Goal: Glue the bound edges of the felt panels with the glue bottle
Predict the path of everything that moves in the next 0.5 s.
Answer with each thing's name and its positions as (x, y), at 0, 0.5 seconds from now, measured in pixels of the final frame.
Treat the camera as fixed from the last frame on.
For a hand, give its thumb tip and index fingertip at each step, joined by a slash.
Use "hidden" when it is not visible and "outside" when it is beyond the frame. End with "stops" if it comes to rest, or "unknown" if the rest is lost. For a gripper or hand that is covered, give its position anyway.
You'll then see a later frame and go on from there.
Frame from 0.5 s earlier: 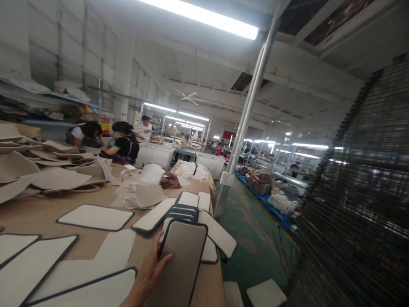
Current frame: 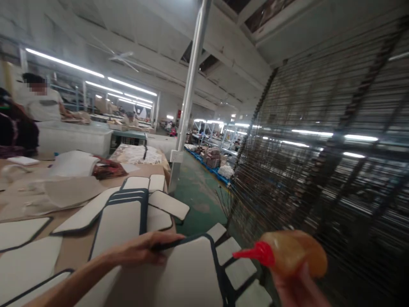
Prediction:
cream felt panel with dark bound edge: (169, 280) outside
amber glue bottle with red nozzle: (288, 254) outside
left hand: (168, 266)/(190, 242) outside
right hand: (300, 257)/(291, 251) outside/(363, 292)

